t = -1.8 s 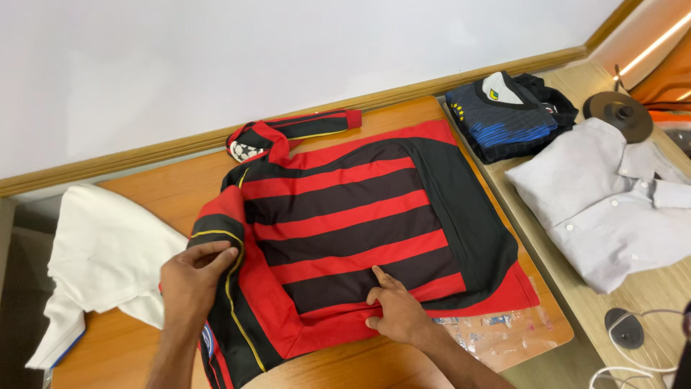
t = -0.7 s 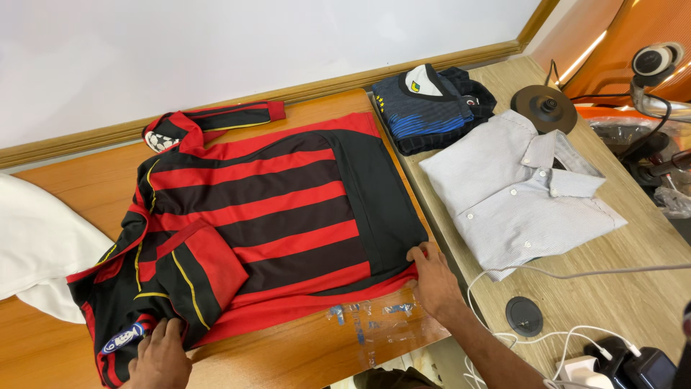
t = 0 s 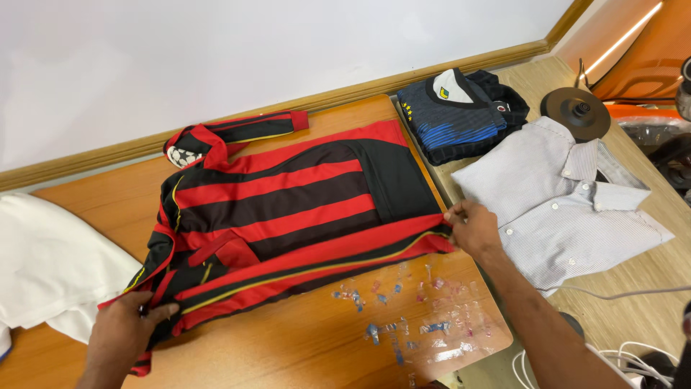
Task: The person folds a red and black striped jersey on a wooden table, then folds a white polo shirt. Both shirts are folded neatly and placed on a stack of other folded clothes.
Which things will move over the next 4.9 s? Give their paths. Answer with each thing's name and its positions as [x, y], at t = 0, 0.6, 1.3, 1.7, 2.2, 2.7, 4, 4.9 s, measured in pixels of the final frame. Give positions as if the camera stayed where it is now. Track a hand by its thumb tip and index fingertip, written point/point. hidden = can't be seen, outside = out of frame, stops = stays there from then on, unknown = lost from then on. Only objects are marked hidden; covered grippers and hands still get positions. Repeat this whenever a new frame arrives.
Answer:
red and black striped jersey: [286, 227] [287, 226] [285, 231] [280, 229] [275, 226] [287, 220] [282, 226] [285, 256]
left hand: [176, 305]/[153, 297] [164, 256]/[159, 258] [205, 257]/[201, 253] [198, 250]/[193, 236] [69, 124]/[51, 117] [293, 257]/[276, 249] [143, 328]/[152, 333] [130, 365]/[134, 363]
right hand: [446, 216]/[450, 217] [345, 271]/[340, 239] [349, 284]/[341, 252] [346, 288]/[340, 252] [353, 290]/[342, 254] [314, 233]/[298, 268] [409, 242]/[415, 254] [428, 257]/[439, 258]

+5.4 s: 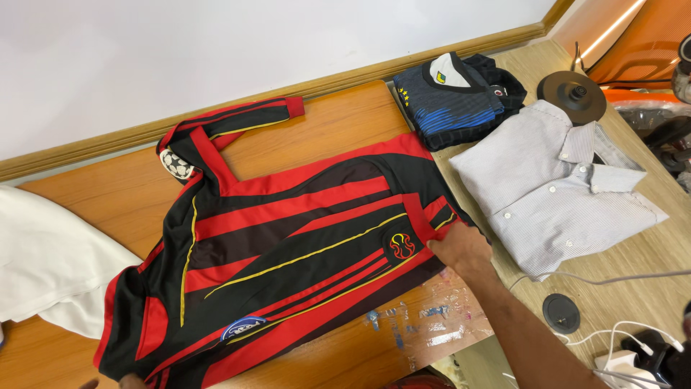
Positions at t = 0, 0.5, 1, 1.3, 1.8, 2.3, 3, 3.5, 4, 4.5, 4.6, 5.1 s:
red and black striped jersey: [297, 254] [299, 243] [299, 243] [299, 243] [299, 243] [292, 251] [292, 274] [289, 277] [286, 274] [284, 281] [285, 280] [280, 271]
left hand: [152, 352]/[125, 358] [272, 316]/[251, 285] [268, 340]/[243, 305] [243, 328]/[229, 323] [193, 227]/[186, 223] [219, 199]/[206, 193] [235, 327]/[241, 323] [234, 233]/[218, 239] [253, 196]/[249, 194] [154, 233]/[146, 227] [130, 256]/[124, 248] [12, 224]/[15, 213]
right hand: [429, 243]/[452, 241] [340, 293]/[328, 255] [369, 273]/[365, 233] [372, 273]/[374, 233] [342, 288]/[335, 255] [338, 288]/[338, 261] [338, 287]/[338, 261] [372, 255]/[370, 239] [382, 242]/[383, 234] [390, 231]/[397, 184] [389, 225]/[393, 192] [401, 166]/[401, 167]

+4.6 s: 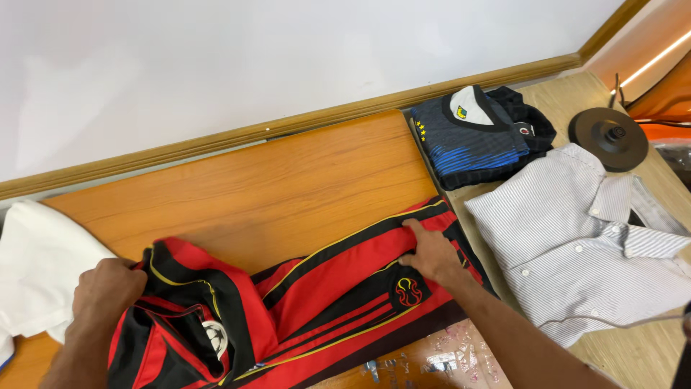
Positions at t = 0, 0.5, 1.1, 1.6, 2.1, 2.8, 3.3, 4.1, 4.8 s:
red and black striped jersey: [292, 308] [287, 305] [295, 315] [306, 320] [302, 327] [292, 309] [294, 305] [289, 308] [286, 311]
left hand: [141, 275]/[137, 265] [30, 247]/[34, 234] [74, 383]/[81, 371] [264, 359]/[265, 337] [252, 377]/[253, 350] [203, 302]/[195, 307] [178, 335]/[179, 292] [205, 310]/[191, 295] [206, 311]/[199, 300]
right hand: [402, 258]/[409, 223] [418, 200]/[418, 200] [435, 252]/[435, 239] [334, 345]/[307, 295] [322, 360]/[335, 338] [404, 265]/[414, 233] [362, 293]/[369, 244] [392, 269]/[411, 230] [412, 249]/[415, 246]

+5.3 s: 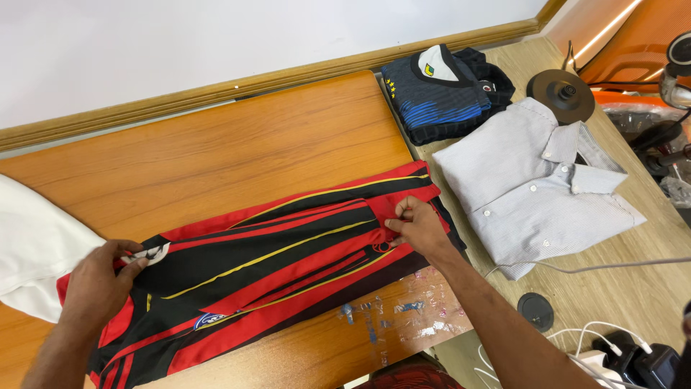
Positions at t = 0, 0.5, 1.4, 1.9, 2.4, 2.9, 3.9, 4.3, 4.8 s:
red and black striped jersey: [265, 270] [265, 272] [265, 272] [247, 278] [262, 268] [265, 271] [261, 265] [265, 265] [267, 275]
left hand: [144, 259]/[133, 247] [253, 283]/[235, 247] [280, 290]/[268, 254] [365, 283]/[352, 242] [382, 278]/[378, 241] [401, 282]/[405, 256] [415, 295]/[428, 270] [416, 294]/[420, 254] [421, 279]/[414, 253]
right hand: [388, 222]/[398, 218] [327, 256]/[319, 228] [402, 237]/[412, 214] [424, 237]/[444, 215] [424, 232]/[450, 209] [432, 233]/[442, 206] [429, 262]/[440, 277] [435, 227]/[429, 241] [418, 219]/[425, 208]

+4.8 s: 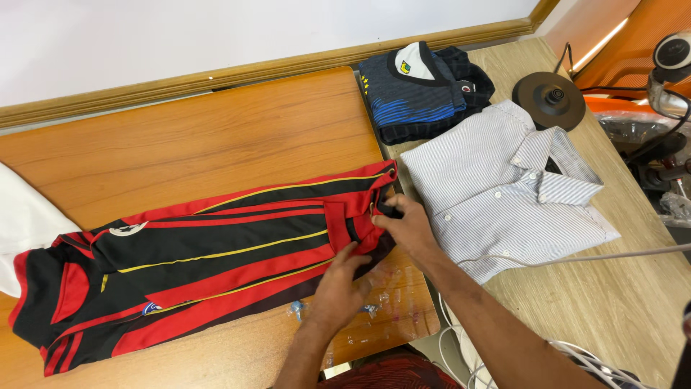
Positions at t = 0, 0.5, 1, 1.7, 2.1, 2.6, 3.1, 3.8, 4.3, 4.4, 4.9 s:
red and black striped jersey: [211, 265] [195, 260] [187, 261] [175, 265] [174, 261] [185, 254] [188, 244] [180, 248] [195, 258] [200, 256] [164, 281]
left hand: [369, 280]/[366, 252] [304, 246]/[299, 243] [331, 241]/[332, 233] [305, 279]/[293, 265] [309, 228]/[296, 204] [306, 195]/[300, 175] [311, 189]/[302, 171] [320, 225]/[316, 194] [318, 272]/[317, 236] [324, 269]/[322, 238] [278, 236]/[269, 226]
right hand: [375, 218]/[384, 208] [312, 279]/[312, 247] [353, 238]/[355, 223] [316, 260]/[314, 217] [315, 255]/[317, 212] [323, 211]/[323, 205] [319, 191]/[316, 176] [328, 227]/[327, 201] [342, 235]/[359, 217] [343, 236]/[356, 221] [276, 250]/[284, 236]

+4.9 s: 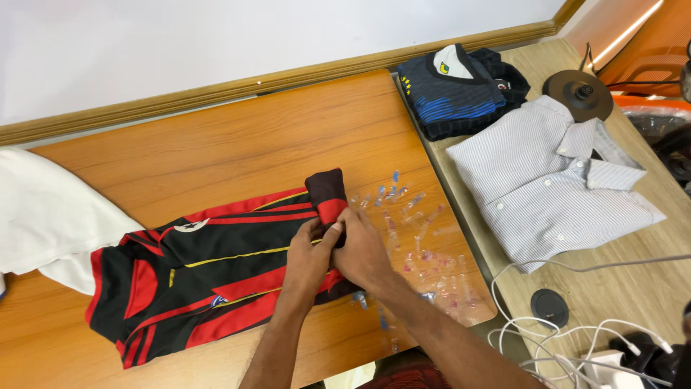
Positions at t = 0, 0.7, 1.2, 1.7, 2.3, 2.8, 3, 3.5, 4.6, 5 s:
red and black striped jersey: [232, 270] [214, 269] [211, 267] [212, 268] [220, 269] [235, 263] [283, 250] [290, 250] [257, 259] [257, 259]
left hand: [336, 224]/[322, 217] [235, 276]/[217, 248] [232, 231]/[237, 210] [234, 246]/[206, 203] [264, 311]/[251, 263] [280, 298]/[272, 250] [317, 287]/[308, 242] [269, 216]/[300, 213] [262, 257]/[242, 226] [258, 249]/[242, 215]
right hand: [333, 239]/[341, 225] [251, 309]/[246, 274] [255, 309]/[245, 291] [259, 323]/[244, 299] [301, 258]/[321, 240] [321, 248]/[330, 238] [359, 232]/[371, 221] [294, 245]/[304, 217] [260, 275]/[264, 223] [249, 270]/[261, 212]

